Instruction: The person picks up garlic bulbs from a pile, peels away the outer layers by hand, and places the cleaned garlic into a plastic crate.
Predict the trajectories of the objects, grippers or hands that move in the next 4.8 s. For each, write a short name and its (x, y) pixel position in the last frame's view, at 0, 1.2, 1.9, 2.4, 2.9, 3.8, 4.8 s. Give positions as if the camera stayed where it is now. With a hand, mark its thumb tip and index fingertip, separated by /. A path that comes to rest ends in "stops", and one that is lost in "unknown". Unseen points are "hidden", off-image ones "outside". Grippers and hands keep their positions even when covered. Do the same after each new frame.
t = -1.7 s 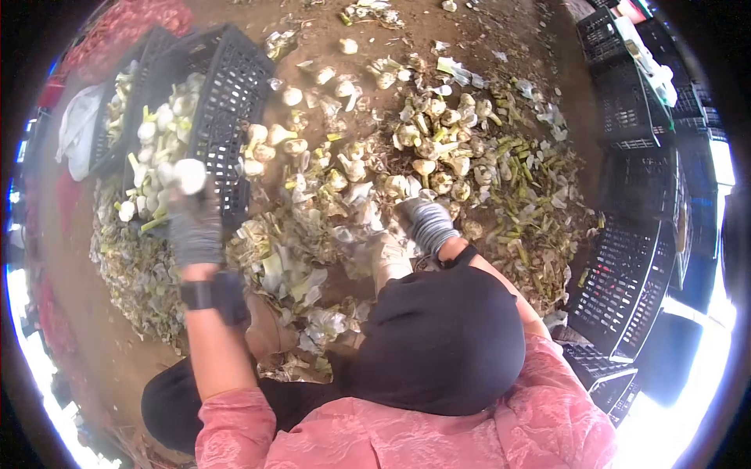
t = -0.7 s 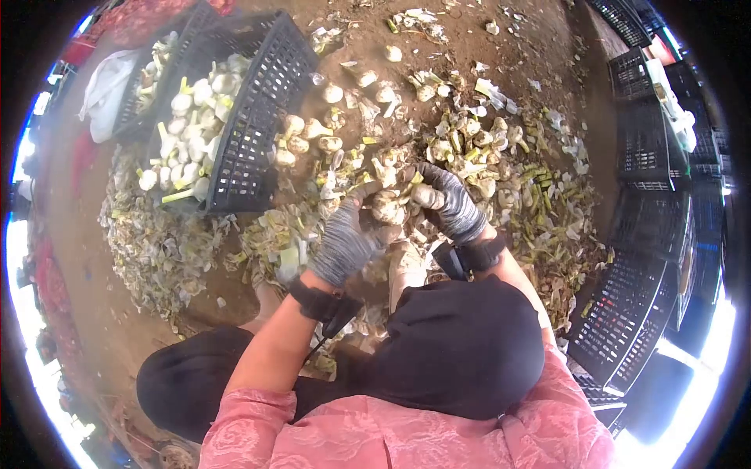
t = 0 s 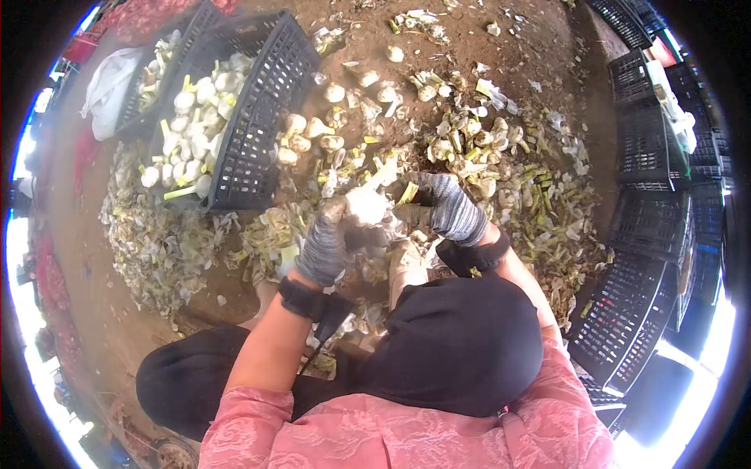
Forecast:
left hand: (337, 196)/(373, 204) (368, 219)/(365, 185) (360, 206)/(363, 183) (353, 192)/(356, 182) (359, 199)/(360, 188) (243, 154)/(236, 134) (381, 216)/(353, 170)
right hand: (398, 213)/(392, 198) (408, 195)/(418, 177) (401, 199)/(398, 175) (392, 200)/(380, 186) (382, 212)/(372, 195) (470, 149)/(477, 143) (377, 187)/(371, 175)

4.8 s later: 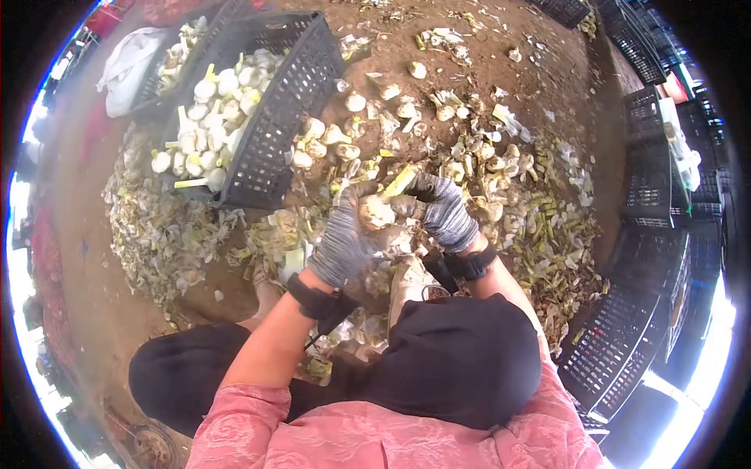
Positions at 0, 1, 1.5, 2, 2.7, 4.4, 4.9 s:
garlic bulb with green stalk: (375, 211) (370, 210) (375, 208) (308, 219) (234, 248) (231, 124) (200, 198)
left hand: (397, 232)/(374, 184) (368, 229)/(370, 189) (381, 230)/(376, 180) (353, 266)/(307, 171) (270, 262)/(227, 172) (206, 152)/(240, 129) (209, 216)/(198, 143)
right hand: (397, 204)/(392, 191) (420, 182)/(424, 169) (399, 216)/(395, 182) (300, 279)/(284, 197) (227, 301)/(218, 238) (284, 148)/(279, 131) (364, 35)/(359, 33)

